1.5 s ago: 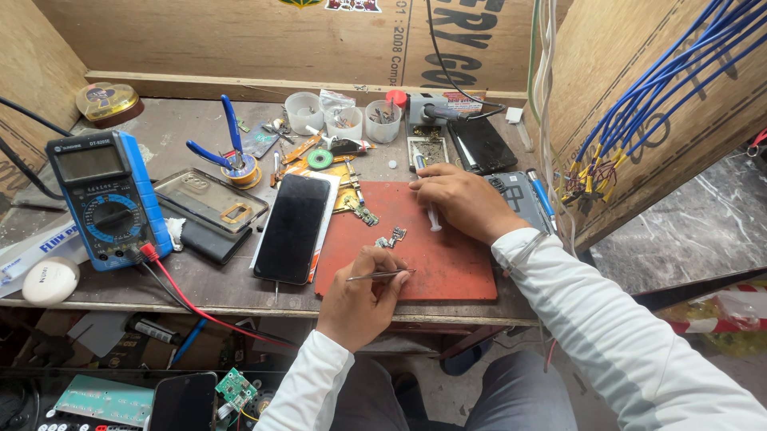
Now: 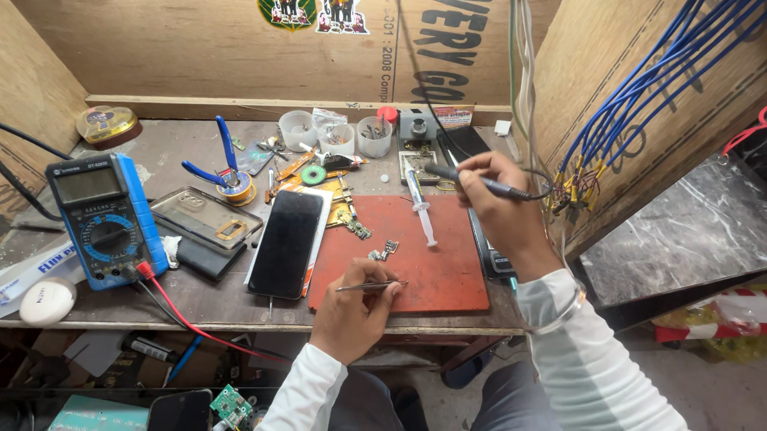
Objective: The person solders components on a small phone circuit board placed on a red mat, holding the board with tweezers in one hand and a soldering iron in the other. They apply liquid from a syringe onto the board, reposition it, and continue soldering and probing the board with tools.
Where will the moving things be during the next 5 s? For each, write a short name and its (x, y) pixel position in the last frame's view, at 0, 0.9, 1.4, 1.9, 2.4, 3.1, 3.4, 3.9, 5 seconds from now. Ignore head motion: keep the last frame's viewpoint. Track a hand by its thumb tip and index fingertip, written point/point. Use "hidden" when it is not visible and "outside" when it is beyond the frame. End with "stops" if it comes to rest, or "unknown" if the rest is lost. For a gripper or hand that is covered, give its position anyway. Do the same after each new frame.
grey-handled soldering iron: (477, 181) (482, 309) (511, 289) (482, 179) (445, 151) (469, 154) (450, 164) (338, 162) (302, 173)
metal tweezers: (367, 286) (365, 294) (366, 293) (369, 289) (373, 286) (372, 284) (376, 283) (381, 278) (380, 277)
right hand: (462, 169)/(456, 168) (463, 306)/(458, 286) (486, 276)/(480, 279) (451, 175)/(453, 166) (427, 150)/(431, 142) (442, 161)/(444, 163) (422, 164)/(414, 160) (317, 176)/(312, 162) (285, 190)/(286, 179)

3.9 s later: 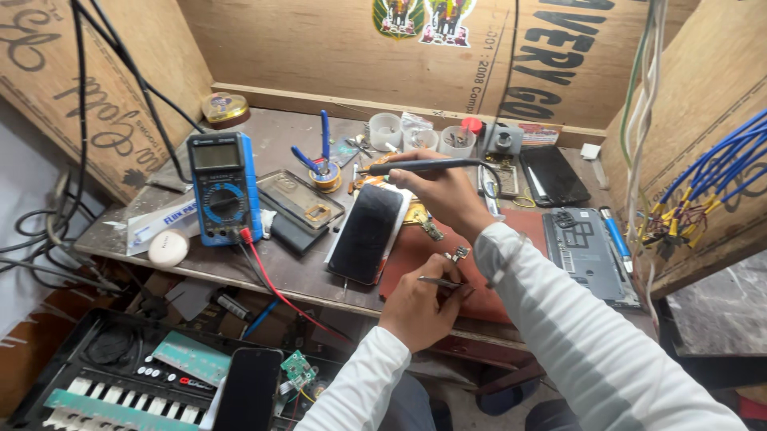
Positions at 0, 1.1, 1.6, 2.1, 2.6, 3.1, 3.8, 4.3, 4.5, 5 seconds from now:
grey-handled soldering iron: (416, 165) (379, 172) (379, 171) (378, 172) (468, 167) (569, 332) (580, 288) (564, 261) (561, 262) (578, 270)
right hand: (394, 175)/(391, 162) (361, 185)/(363, 175) (360, 185)/(362, 175) (360, 185)/(362, 175) (433, 173)/(430, 148) (538, 317)/(541, 299) (572, 277)/(556, 269) (565, 262)/(543, 242) (554, 266)/(539, 241) (567, 267)/(552, 257)

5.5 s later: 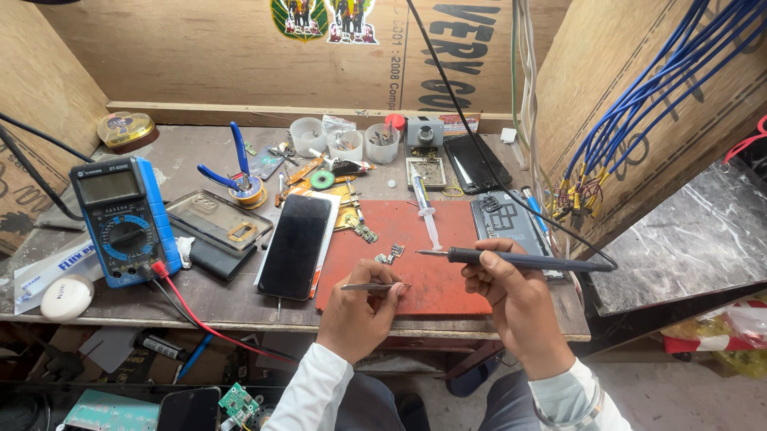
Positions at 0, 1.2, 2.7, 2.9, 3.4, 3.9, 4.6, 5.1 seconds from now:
grey-handled soldering iron: (509, 259) (491, 267) (484, 326) stops
right hand: (490, 258)/(479, 250) (454, 256)/(452, 233) (452, 314)/(451, 299) stops

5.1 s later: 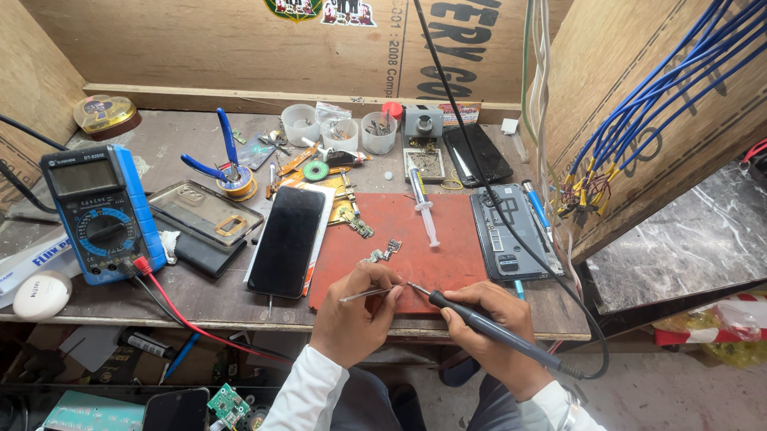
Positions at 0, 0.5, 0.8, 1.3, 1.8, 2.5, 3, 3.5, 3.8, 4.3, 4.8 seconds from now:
left hand: (400, 290)/(389, 283) (400, 290)/(388, 283) (400, 289)/(388, 283) (401, 289)/(387, 283) (399, 290)/(388, 282) (397, 286)/(379, 277) (395, 287)/(380, 277) (395, 286)/(380, 272) stops

